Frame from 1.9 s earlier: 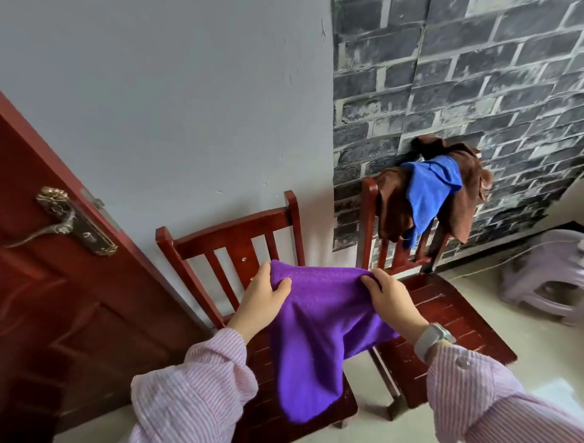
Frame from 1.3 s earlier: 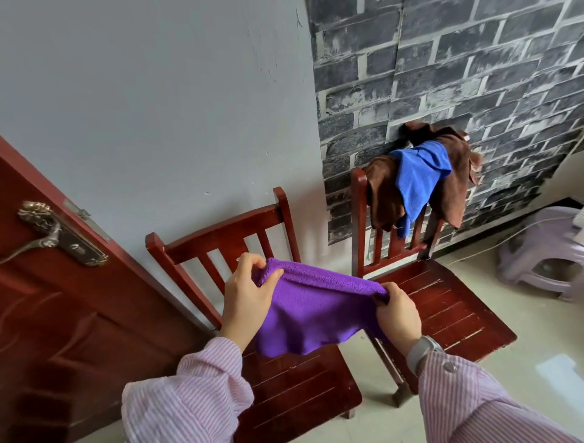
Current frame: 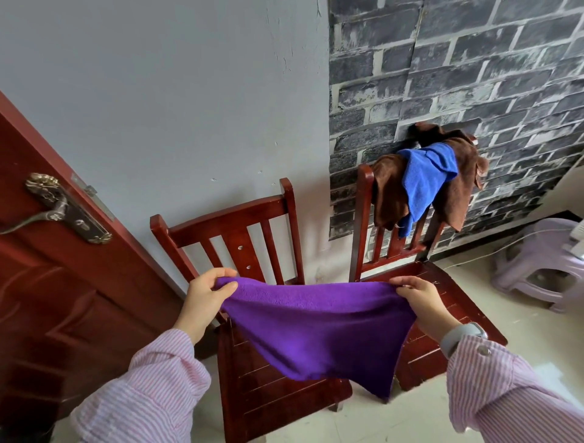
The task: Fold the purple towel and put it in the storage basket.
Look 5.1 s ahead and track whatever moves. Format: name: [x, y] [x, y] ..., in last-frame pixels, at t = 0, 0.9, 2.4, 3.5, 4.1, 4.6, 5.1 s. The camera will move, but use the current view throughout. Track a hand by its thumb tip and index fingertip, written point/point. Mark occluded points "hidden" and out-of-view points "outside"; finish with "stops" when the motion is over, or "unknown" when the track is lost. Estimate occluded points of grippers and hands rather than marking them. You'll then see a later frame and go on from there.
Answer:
purple towel: [319, 329] [318, 328] [278, 360] [284, 366] [283, 358] stops
left hand: [235, 280]/[237, 270] [239, 305]/[244, 289] [218, 424]/[226, 422] [239, 345]/[238, 342] [244, 341]/[250, 340] [241, 333]/[242, 332] [238, 333]/[238, 331]
right hand: [398, 294]/[390, 286] [395, 288]/[386, 285] [353, 405]/[351, 404] [316, 325]/[316, 318] [315, 322]/[313, 322] [319, 312]/[319, 314] [324, 311]/[324, 312]

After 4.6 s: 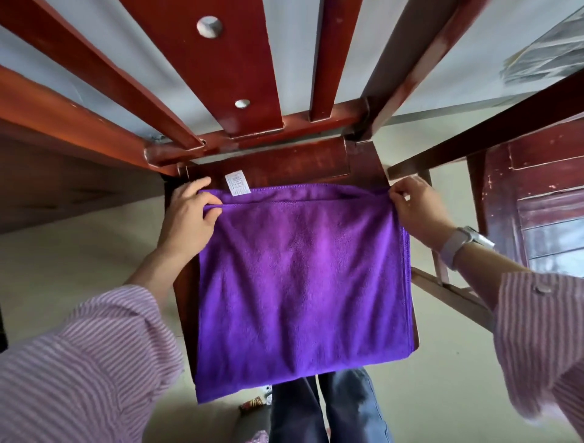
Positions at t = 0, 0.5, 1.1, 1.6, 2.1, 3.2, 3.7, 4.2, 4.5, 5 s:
purple towel: [304, 286] [302, 296] outside hidden hidden [296, 367] [292, 317] [286, 270] [290, 266] [292, 260]
left hand: [214, 207]/[217, 204] [206, 216]/[205, 212] [78, 350]/[98, 340] unknown
right hand: [393, 191]/[389, 192] [417, 202]/[414, 201] outside unknown

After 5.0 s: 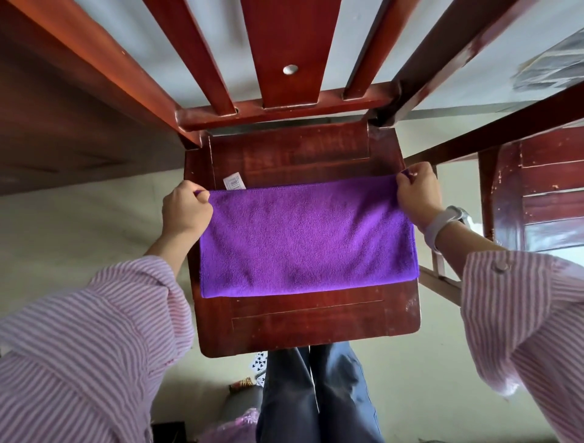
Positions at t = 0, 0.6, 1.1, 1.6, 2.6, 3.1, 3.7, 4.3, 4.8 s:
purple towel: [308, 237] [302, 238] [297, 239] [296, 237] [311, 237] [311, 237] [308, 237] [318, 240] [269, 248]
left hand: [199, 191]/[202, 190] [204, 193]/[209, 188] [203, 191]/[209, 184] [197, 189]/[192, 169] [247, 218]/[233, 187] [267, 249]/[250, 218] [300, 255]/[284, 222] [281, 233]/[281, 219] [252, 247]/[241, 230]
right hand: [401, 172]/[406, 171] [308, 192]/[297, 182] [268, 180]/[271, 179] [276, 180]/[276, 167] [360, 200]/[359, 170] [369, 251]/[368, 217] [405, 218]/[408, 219] [381, 214]/[382, 220] [299, 204]/[288, 190]

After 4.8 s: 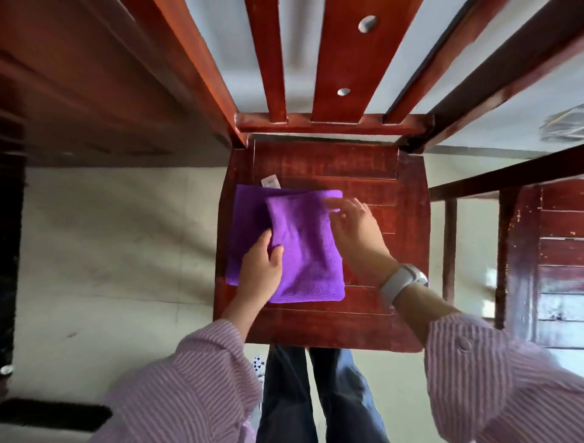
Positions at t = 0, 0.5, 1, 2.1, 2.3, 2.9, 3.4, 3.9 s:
purple towel: [294, 245] [275, 244] [269, 243] [280, 239] [280, 239] [280, 240] [281, 242] [371, 289]
left hand: [278, 243]/[269, 227] [247, 238]/[247, 217] [230, 264]/[226, 263] [260, 251]/[245, 222] [260, 249]/[245, 218] [233, 226]/[225, 215] [248, 219]/[241, 226] [316, 253]/[307, 230]
right hand: [329, 209]/[319, 196] [254, 198]/[255, 187] [236, 193]/[237, 183] [313, 228]/[336, 202] [313, 227]/[333, 196] [315, 231]/[336, 213] [311, 231]/[321, 231] [428, 293]/[457, 269]

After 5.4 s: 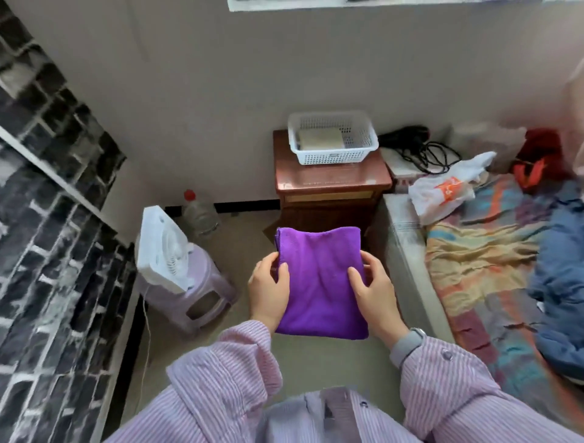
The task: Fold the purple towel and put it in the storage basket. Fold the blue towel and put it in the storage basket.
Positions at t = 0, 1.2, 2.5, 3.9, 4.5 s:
purple towel: [320, 282] [323, 134] [325, 111] hidden hidden
left hand: [281, 265]/[277, 252] [305, 124]/[300, 119] [298, 117]/[292, 112] unknown
right hand: [349, 267]/[355, 249] [339, 130]/[338, 125] [322, 115]/[314, 114] unknown

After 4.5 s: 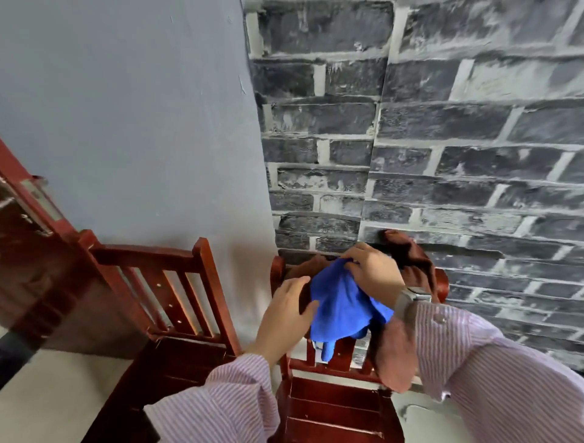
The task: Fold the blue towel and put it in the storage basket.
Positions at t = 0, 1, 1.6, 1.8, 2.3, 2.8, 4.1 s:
blue towel: [345, 303] outside outside outside outside outside outside
left hand: [316, 298]/[309, 271] outside outside outside outside [562, 349]/[543, 342] [528, 332]/[512, 320]
right hand: [345, 259]/[339, 254] outside outside outside outside outside outside

